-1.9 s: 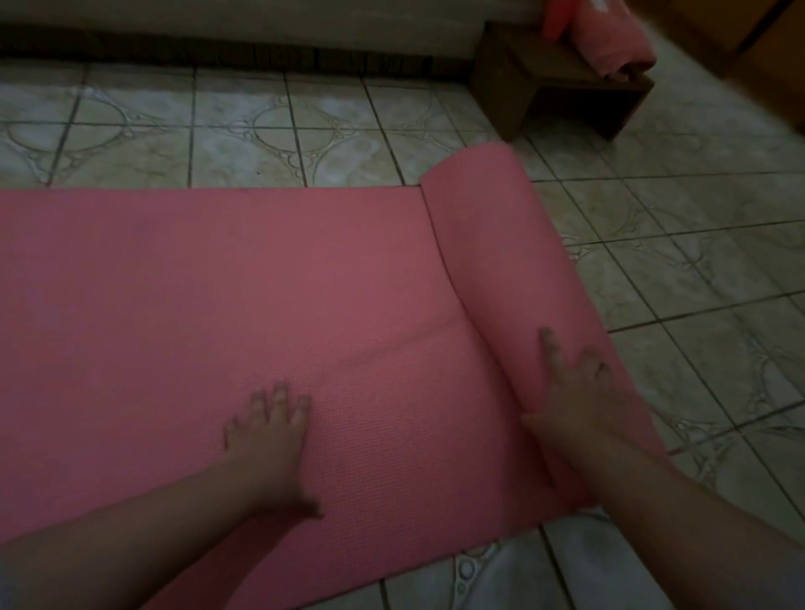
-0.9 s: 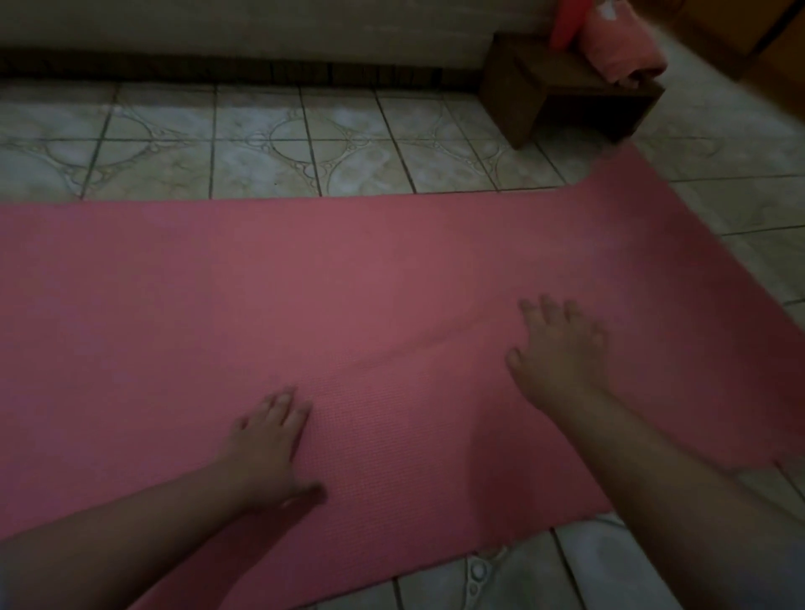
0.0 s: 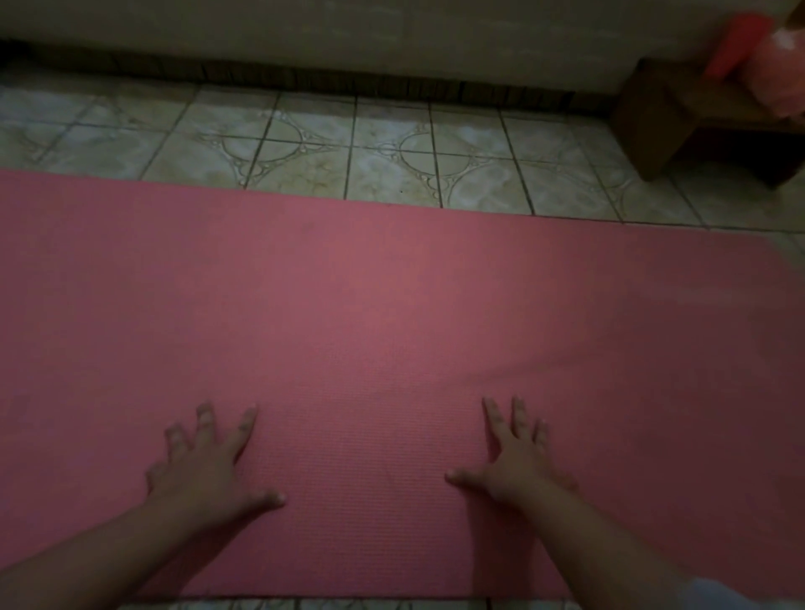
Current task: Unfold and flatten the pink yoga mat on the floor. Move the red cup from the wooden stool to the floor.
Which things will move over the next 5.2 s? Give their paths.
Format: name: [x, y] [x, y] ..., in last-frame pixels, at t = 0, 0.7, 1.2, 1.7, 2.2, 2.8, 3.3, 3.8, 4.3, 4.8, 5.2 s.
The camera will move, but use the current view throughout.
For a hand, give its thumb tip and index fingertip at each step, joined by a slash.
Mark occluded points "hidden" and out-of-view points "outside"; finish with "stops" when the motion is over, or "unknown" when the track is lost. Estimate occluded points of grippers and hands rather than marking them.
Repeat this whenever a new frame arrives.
pink yoga mat: [371, 365] [386, 370] [391, 371] [389, 367] [402, 362] [396, 348] [405, 346] [412, 346] [376, 234] stops
left hand: [293, 492]/[252, 400] [338, 471]/[294, 389] [338, 485]/[305, 389] [367, 473]/[337, 388] [343, 456]/[307, 372] [359, 436]/[325, 357] [380, 469]/[347, 370] [393, 468]/[349, 371] [388, 448]/[368, 411] unknown
right hand: [442, 476]/[488, 395] [478, 465]/[528, 390] [479, 470]/[523, 392] [531, 460]/[568, 387] [466, 460]/[495, 378] [474, 441]/[505, 367] [463, 442]/[493, 380] [467, 449]/[500, 383] [504, 445]/[514, 423] unknown

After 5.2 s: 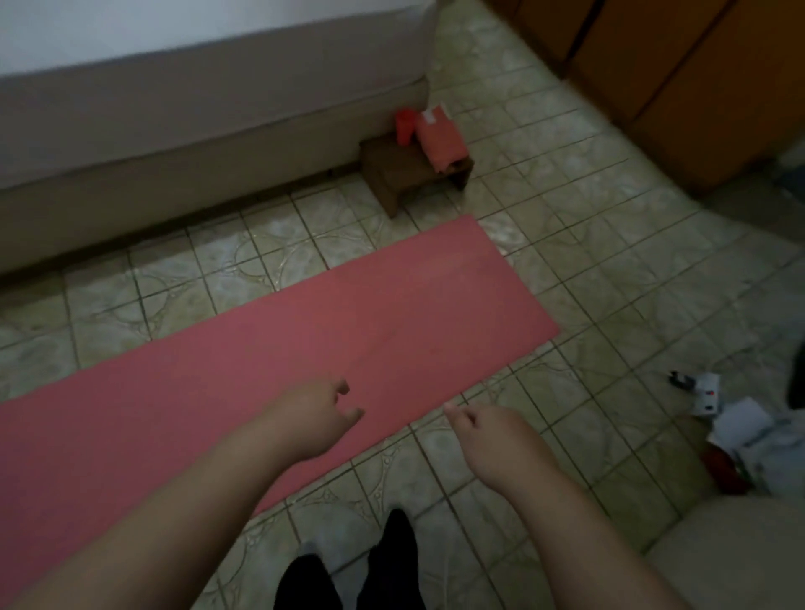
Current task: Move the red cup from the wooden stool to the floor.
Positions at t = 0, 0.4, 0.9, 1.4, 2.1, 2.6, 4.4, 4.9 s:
left hand: [365, 399]/[349, 379] [426, 403]/[400, 382] [421, 303]/[397, 301] [466, 123]/[444, 129] [458, 59]/[438, 76] [443, 50]/[426, 63] unknown
right hand: [446, 395]/[466, 439] [501, 390]/[509, 422] [481, 235]/[491, 265] [522, 158]/[531, 180] [497, 24]/[499, 51] [491, 57]/[490, 76] unknown

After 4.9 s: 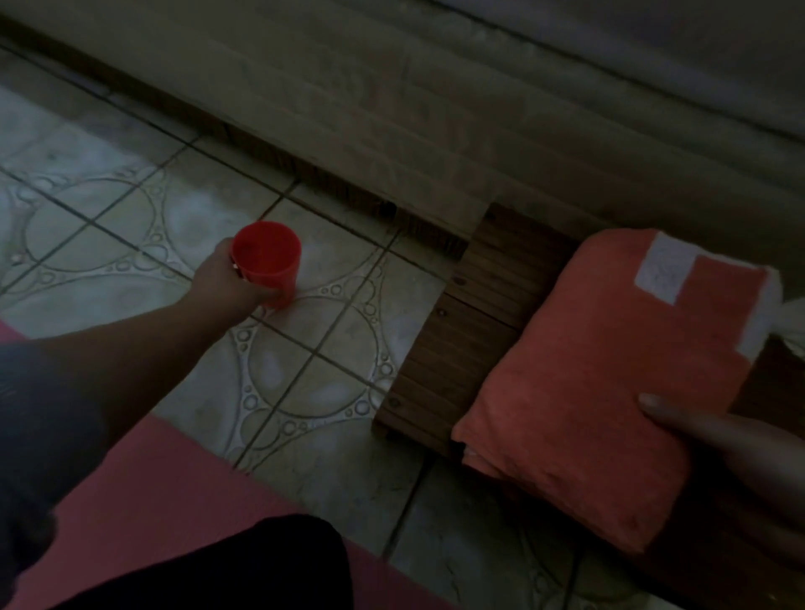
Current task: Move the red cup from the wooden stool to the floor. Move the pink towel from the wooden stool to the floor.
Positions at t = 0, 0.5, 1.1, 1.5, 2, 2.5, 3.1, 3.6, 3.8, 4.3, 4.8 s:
folded pink towel: hidden hidden [553, 344] [528, 348] [544, 355] [517, 353] [508, 353] [543, 354] [534, 355] [514, 346] [525, 355]

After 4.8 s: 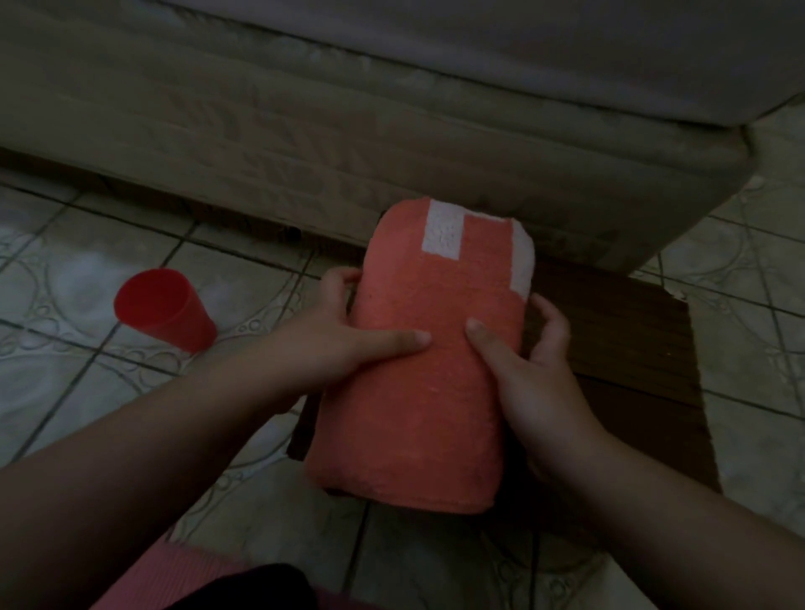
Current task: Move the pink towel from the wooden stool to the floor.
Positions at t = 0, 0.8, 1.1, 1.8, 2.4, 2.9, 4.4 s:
folded pink towel: [421, 356] [388, 354] [285, 340] [223, 383] [218, 373] [237, 369] [241, 364]
left hand: [436, 338]/[379, 259] [373, 331]/[363, 272] [262, 314]/[283, 264] [222, 375]/[245, 330] [193, 383]/[221, 325] [161, 388]/[132, 414] [212, 359]/[201, 354]
right hand: [470, 310]/[532, 271] [416, 321]/[463, 271] [312, 305]/[375, 266] [249, 352]/[326, 345] [210, 367]/[270, 362] [231, 362]/[289, 359] [270, 362]/[307, 359]

